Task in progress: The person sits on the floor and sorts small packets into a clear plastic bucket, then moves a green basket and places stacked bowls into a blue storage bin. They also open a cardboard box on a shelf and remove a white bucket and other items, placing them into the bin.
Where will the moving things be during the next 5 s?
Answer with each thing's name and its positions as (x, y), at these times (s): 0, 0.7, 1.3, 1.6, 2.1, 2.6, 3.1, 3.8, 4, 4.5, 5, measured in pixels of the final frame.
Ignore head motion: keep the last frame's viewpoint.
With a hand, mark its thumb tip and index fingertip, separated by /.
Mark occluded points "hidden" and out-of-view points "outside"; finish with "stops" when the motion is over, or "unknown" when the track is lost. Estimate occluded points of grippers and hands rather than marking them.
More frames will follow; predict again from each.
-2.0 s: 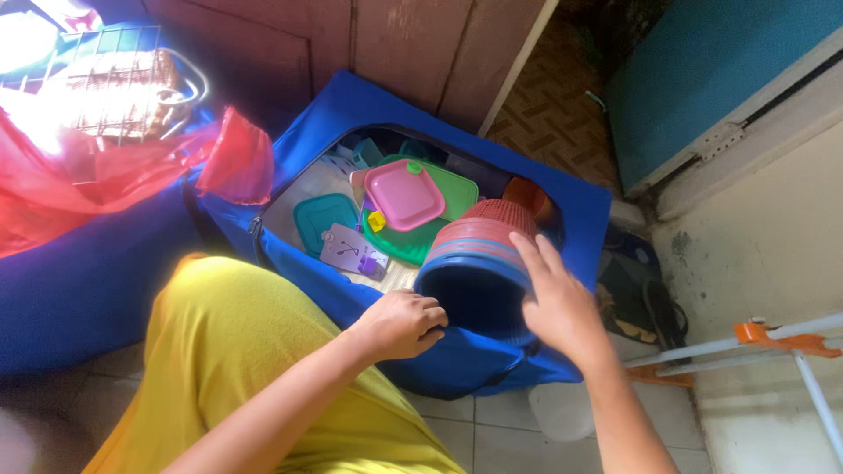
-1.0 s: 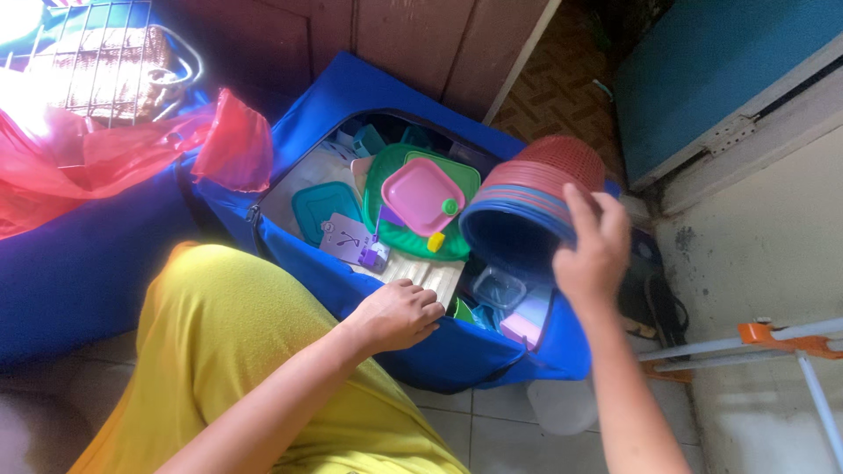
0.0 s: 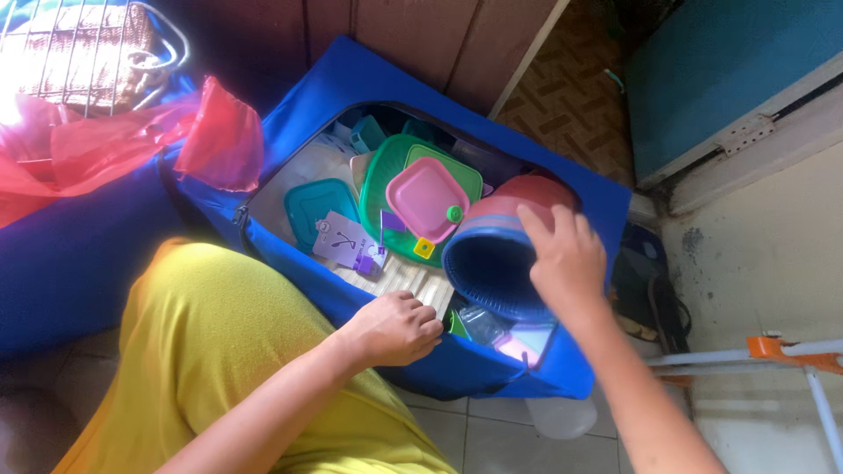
stack of red and blue plastic baskets: (510, 246) (502, 251) (481, 268) (485, 242) (512, 243) (539, 251) (548, 256) (509, 283) (509, 283) (509, 283) hidden
large red plastic bag: (86, 155) (86, 155) (86, 155) (86, 155) (86, 155) (86, 155) (86, 155) (86, 155) (86, 155) (86, 155) outside
left hand: (435, 340)/(423, 333) (435, 339)/(423, 330) (433, 333)/(424, 324) (435, 332)/(422, 327) (441, 331)/(429, 321) (476, 259)/(543, 243) (541, 274)/(568, 246) (465, 282)/(478, 206) (335, 221)/(348, 160) outside outside
right hand: (548, 246)/(523, 207) (539, 273)/(514, 235) (492, 268)/(532, 214) (490, 253)/(522, 209) (566, 209)/(556, 211) (574, 234)/(585, 235) (617, 241)/(609, 240) (523, 209)/(545, 171) (450, 212)/(469, 165) (1, 186)/(6, 95) outside

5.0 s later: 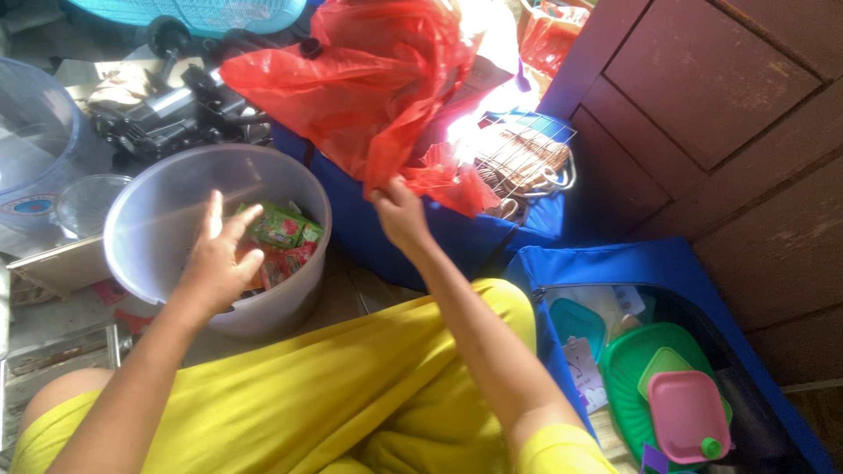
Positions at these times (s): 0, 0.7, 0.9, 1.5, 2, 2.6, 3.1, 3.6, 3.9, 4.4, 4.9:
large red plastic bag: (362, 92) (378, 98) (376, 93) (409, 100) (457, 112) stops
left hand: (260, 255)/(258, 209) (369, 242)/(378, 201) (385, 247)/(401, 208) (279, 275)/(279, 239) (206, 251)/(216, 224) (220, 262)/(229, 240) (174, 267)/(182, 252) (83, 265)/(71, 227) outside unknown
right hand: (376, 192)/(375, 189) (385, 258)/(401, 214) (437, 214)/(434, 190) (482, 191)/(485, 181) (296, 199)/(294, 173) (300, 266)/(294, 241) (279, 254)/(283, 227) (99, 131)/(135, 114) outside unknown

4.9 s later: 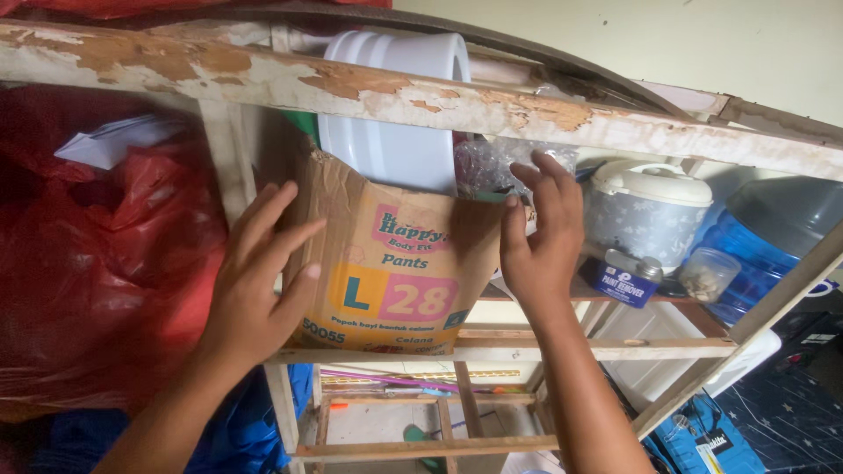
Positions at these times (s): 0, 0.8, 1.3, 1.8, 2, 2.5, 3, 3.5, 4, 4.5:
crumpled clear plastic wrap: (507, 165) (507, 165) (528, 159) (534, 236) (536, 332) outside outside hidden hidden hidden
cardboard diaper box: (389, 263) (392, 259) (397, 266) (379, 257) (379, 257) (379, 257) (379, 257) (379, 257) (399, 252) (408, 242)
left hand: (314, 268)/(315, 222) (348, 156)/(343, 111) (340, 162)/(344, 122) (426, 284)/(434, 249) (534, 380)/(526, 325) outside outside (415, 410)/(420, 382) (300, 305)/(287, 277) (314, 283)/(297, 258)
right hand: (517, 198)/(518, 170) (441, 164)/(459, 169) (511, 179)/(543, 142) (566, 250)/(560, 251) (585, 363)/(576, 364) outside outside (501, 450)/(506, 428) (451, 308)/(474, 286) (479, 273)/(499, 257)

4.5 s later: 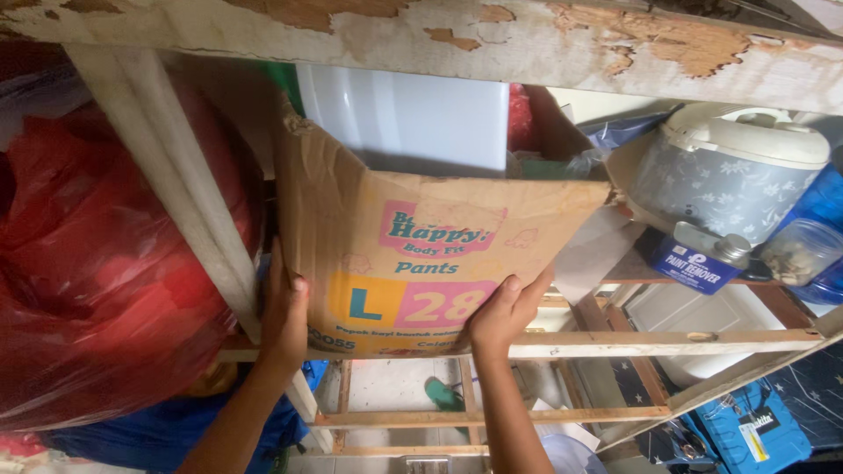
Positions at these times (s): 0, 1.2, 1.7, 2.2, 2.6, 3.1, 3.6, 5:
cardboard diaper box: (421, 257) (474, 282) (501, 314) (513, 285) (497, 263) (487, 260) (488, 244) (449, 251)
white plastic bucket: (408, 116) (408, 116) (408, 116) (550, 100) (582, 93) (570, 107) (574, 106) (496, 98)
left hand: (298, 280)/(279, 240) (469, 30)/outside outside (452, 126)/(433, 79) (539, 120)/(522, 86) (547, 107)/(516, 80) (534, 78)/(523, 45) (339, 67)/(342, 46)
right hand: (517, 276)/(542, 248) (587, 174)/(587, 204) (561, 222)/(573, 270) (603, 139)/(621, 153) (619, 138)/(612, 163) (632, 153)/(626, 136) (668, 155)/(643, 169) (639, 118)/(613, 148)

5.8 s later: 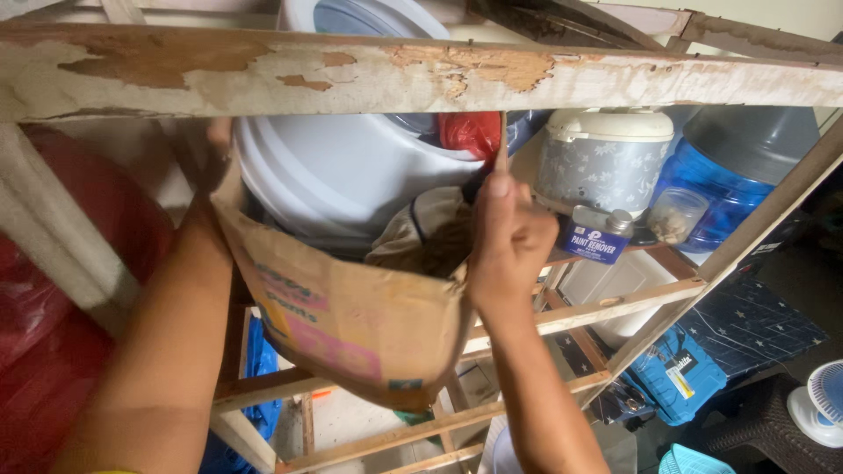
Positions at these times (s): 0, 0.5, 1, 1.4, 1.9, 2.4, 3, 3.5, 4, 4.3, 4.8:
cardboard diaper box: (356, 283) (401, 262) (387, 284) (398, 286) (418, 278) (447, 311) (463, 342) (508, 341) (540, 347) stops
white plastic bucket: (356, 145) (356, 145) (356, 145) (356, 145) (356, 145) (356, 145) (356, 145) (356, 145) (470, 168) (484, 171) (490, 188)
left hand: (253, 109)/(271, 106) (301, 126)/(322, 129) (299, 127)/(322, 127) (296, 137)/(320, 131) (457, 337)/(438, 291) (318, 269)/(321, 286) (251, 287)/(263, 310) (375, 312)/(358, 330) (477, 267)/(481, 213) (474, 279)/(469, 265) (344, 267)/(353, 230)
right hand: (502, 175)/(493, 247) (346, 323)/(394, 324) (499, 194)/(502, 227) (592, 153)/(581, 197) (604, 195)/(582, 234) (542, 287)/(536, 321) (685, 200)/(645, 213) (643, 147)/(654, 177) (429, 119)/outside (431, 106)/(429, 20) unknown

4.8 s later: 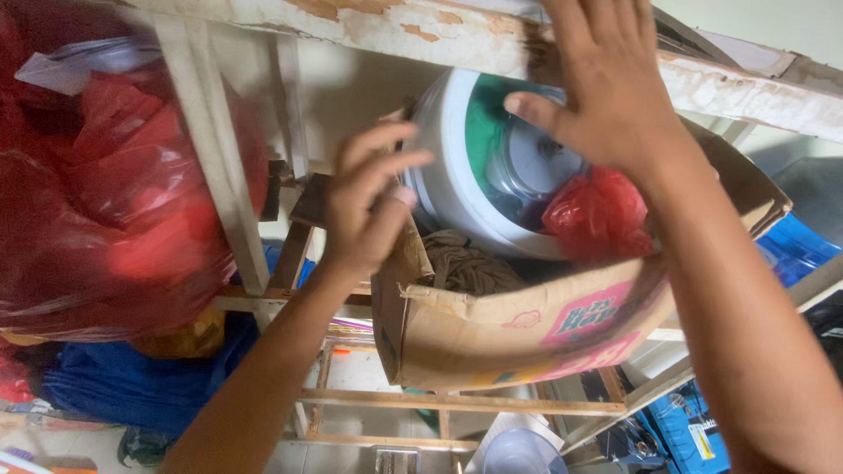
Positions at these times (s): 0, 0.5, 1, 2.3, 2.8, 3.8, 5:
cardboard diaper box: (540, 283) (525, 284) (526, 281) (555, 312) (567, 325) (505, 282) (506, 308)
white plastic bucket: (520, 158) (520, 158) (520, 158) (520, 158) (520, 158) (520, 158) (507, 132)
left hand: (399, 194)/(412, 168) (381, 201)/(396, 201) (379, 204)/(399, 207) (489, 218)/(468, 228) (469, 228)/(441, 239) (325, 146)/(345, 177) (435, 26)/(453, 17)

